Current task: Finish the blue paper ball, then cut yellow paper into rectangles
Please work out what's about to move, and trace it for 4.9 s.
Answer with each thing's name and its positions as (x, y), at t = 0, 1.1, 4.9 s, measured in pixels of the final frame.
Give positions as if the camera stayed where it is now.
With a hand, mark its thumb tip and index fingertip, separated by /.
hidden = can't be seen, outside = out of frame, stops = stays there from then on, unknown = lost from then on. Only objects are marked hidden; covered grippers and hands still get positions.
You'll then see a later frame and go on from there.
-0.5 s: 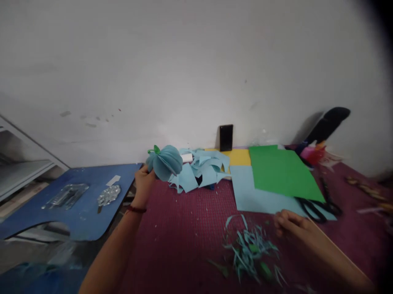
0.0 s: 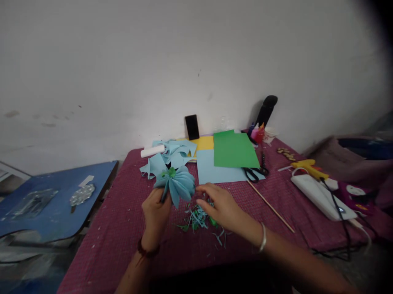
blue paper ball with green stem: (176, 185) (172, 197) (97, 168)
left hand: (170, 191)/(168, 201) (167, 199)/(168, 211) (99, 174)/(95, 175)
right hand: (199, 201)/(196, 194) (183, 192)/(187, 195) unknown

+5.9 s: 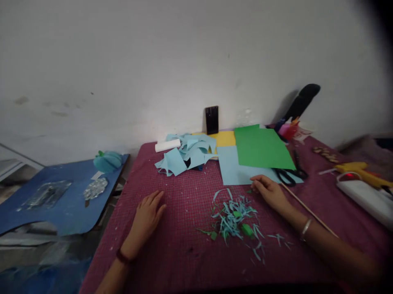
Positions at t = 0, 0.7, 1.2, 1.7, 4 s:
left hand: (162, 206)/(163, 194) (141, 151)/(137, 149) (144, 148)/(142, 148) (148, 146)/(145, 143) unknown

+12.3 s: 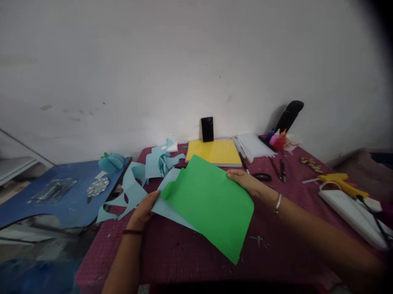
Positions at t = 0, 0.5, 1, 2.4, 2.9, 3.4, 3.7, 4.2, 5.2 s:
green and light blue paper sheets: (208, 204) (198, 205) (199, 204) (183, 200) (177, 178) (170, 158) stops
right hand: (225, 176)/(226, 179) (205, 178)/(209, 180) (218, 173)/(218, 176) (256, 188)/(252, 189) (256, 189)/(252, 190) (255, 181)/(251, 183) (240, 165)/(238, 155) (238, 164)/(234, 156) (240, 158)/(237, 158)

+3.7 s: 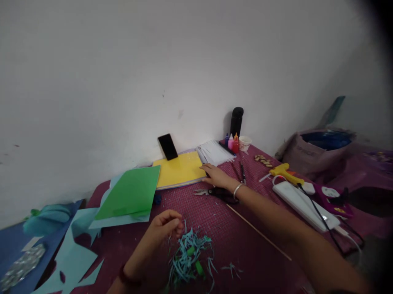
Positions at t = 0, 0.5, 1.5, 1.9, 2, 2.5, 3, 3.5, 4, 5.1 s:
left hand: (179, 220)/(179, 219) (190, 180)/(191, 174) (191, 178)/(193, 177) (196, 179)/(194, 171) (196, 179)/(194, 172) (194, 180)/(193, 177) (193, 181)/(192, 177) (193, 180)/(193, 177) (192, 179)/(192, 177) (194, 176)/(196, 177)
right hand: (204, 181)/(200, 170) (204, 178)/(199, 170) (204, 172)/(202, 172) (204, 170)/(202, 170) (204, 170)/(202, 170) (201, 176)/(199, 176) (200, 176)/(198, 175) stops

